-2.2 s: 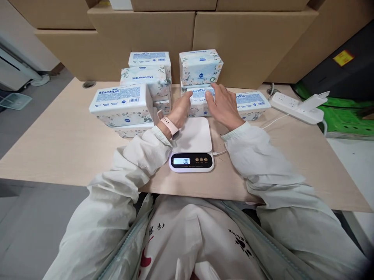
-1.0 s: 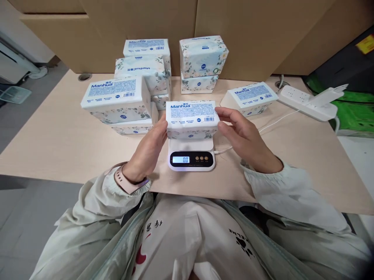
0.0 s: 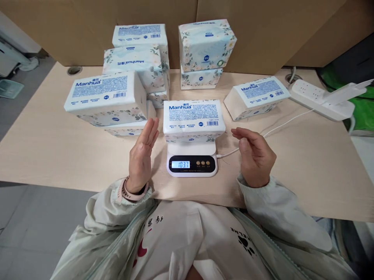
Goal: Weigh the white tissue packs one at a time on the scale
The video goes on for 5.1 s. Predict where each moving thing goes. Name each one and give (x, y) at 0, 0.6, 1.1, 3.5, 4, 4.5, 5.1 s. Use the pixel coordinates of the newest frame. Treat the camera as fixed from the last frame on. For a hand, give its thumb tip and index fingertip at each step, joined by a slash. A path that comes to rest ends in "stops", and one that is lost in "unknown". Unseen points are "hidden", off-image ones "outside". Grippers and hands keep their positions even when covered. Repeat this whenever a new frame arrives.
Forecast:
white Manhua tissue pack: (206, 45) (206, 45) (206, 45) hidden hidden (203, 106) (196, 125)
white Manhua tissue pack: (201, 79) (201, 79) (201, 79) (201, 79) hidden hidden (208, 91)

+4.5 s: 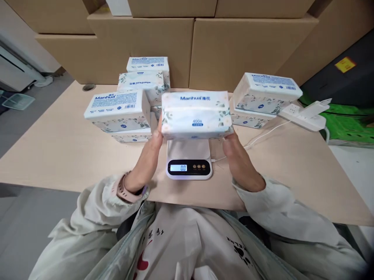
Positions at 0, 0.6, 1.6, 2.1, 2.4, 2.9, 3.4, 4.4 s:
white Manhua tissue pack: (196, 114) (192, 131) (192, 131) (192, 131) (192, 131) (192, 131) (192, 131) (193, 118)
left hand: (159, 130)/(170, 114) (155, 145)/(158, 124) (144, 142)/(153, 129) (151, 142)/(159, 136) (153, 142)/(159, 140) (154, 143)/(158, 140) (154, 143)/(158, 139) (176, 131)/(173, 119)
right hand: (222, 139)/(220, 115) (233, 143)/(228, 129) (243, 140)/(237, 139) (240, 141)/(235, 139) (240, 141)/(235, 139) (237, 142)/(231, 141) (232, 143)/(223, 143) (223, 139)/(216, 120)

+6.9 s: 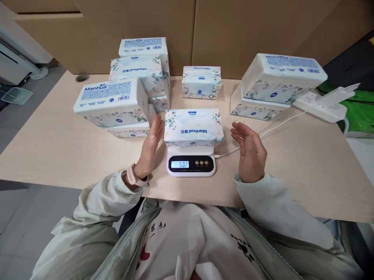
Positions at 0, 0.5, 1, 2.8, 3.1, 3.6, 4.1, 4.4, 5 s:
white Manhua tissue pack: (193, 127) (193, 127) (193, 127) (215, 47) (207, 59) stops
white Manhua tissue pack: (112, 102) (112, 102) (112, 102) (112, 102) (112, 102) (112, 102) (121, 103) (189, 122) (191, 123)
right hand: (247, 135)/(237, 124) (248, 136)/(234, 128) (249, 135)/(233, 129) (225, 71)/(251, 25) (216, 65)/(228, 49) (197, 84)/(190, 80) (151, 106)/(144, 86) (223, 137)/(209, 113) (242, 135)/(227, 125)

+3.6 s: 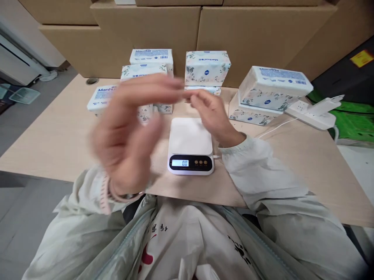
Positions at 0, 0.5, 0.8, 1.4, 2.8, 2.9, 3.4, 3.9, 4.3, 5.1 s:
white Manhua tissue pack: (99, 100) (126, 106) (187, 124) (192, 125) stops
left hand: (186, 102)/(203, 73) (79, 126)/(109, 98) (158, 148)/(162, 117) (151, 141)/(160, 122) (151, 137)/(161, 124) (150, 137)/(161, 124) (147, 134)/(160, 124) stops
right hand: (199, 90)/(192, 86) (159, 106)/(152, 90) (220, 136)/(208, 116) (238, 137)/(225, 128) (233, 138)/(220, 133) (233, 138)/(221, 133) (232, 139)/(221, 134) (233, 138)/(224, 133) (236, 137)/(228, 132) (236, 137)/(229, 133)

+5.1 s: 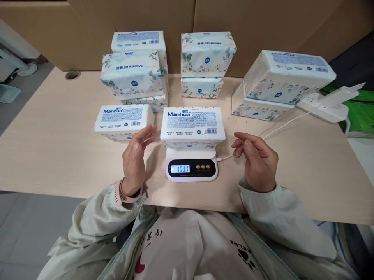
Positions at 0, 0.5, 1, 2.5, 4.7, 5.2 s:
left hand: (138, 140)/(151, 127) (136, 140)/(149, 126) (136, 141)/(149, 127) (137, 142)/(149, 130) (106, 104)/(106, 86) (80, 131)/(110, 127)
right hand: (245, 140)/(236, 134) (246, 140)/(237, 135) (247, 140)/(238, 134) (260, 139)/(239, 143) (218, 97)/(212, 97) (135, 121)/(134, 114)

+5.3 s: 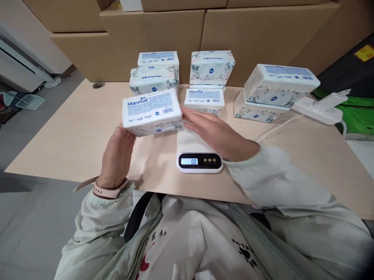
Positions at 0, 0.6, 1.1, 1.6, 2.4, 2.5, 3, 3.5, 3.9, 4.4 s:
white Manhua tissue pack: (153, 112) (199, 124) stops
left hand: (123, 124)/(144, 121) (168, 129)/(171, 115) (150, 124)/(158, 119) (152, 126)/(161, 122) (153, 126)/(161, 124) stops

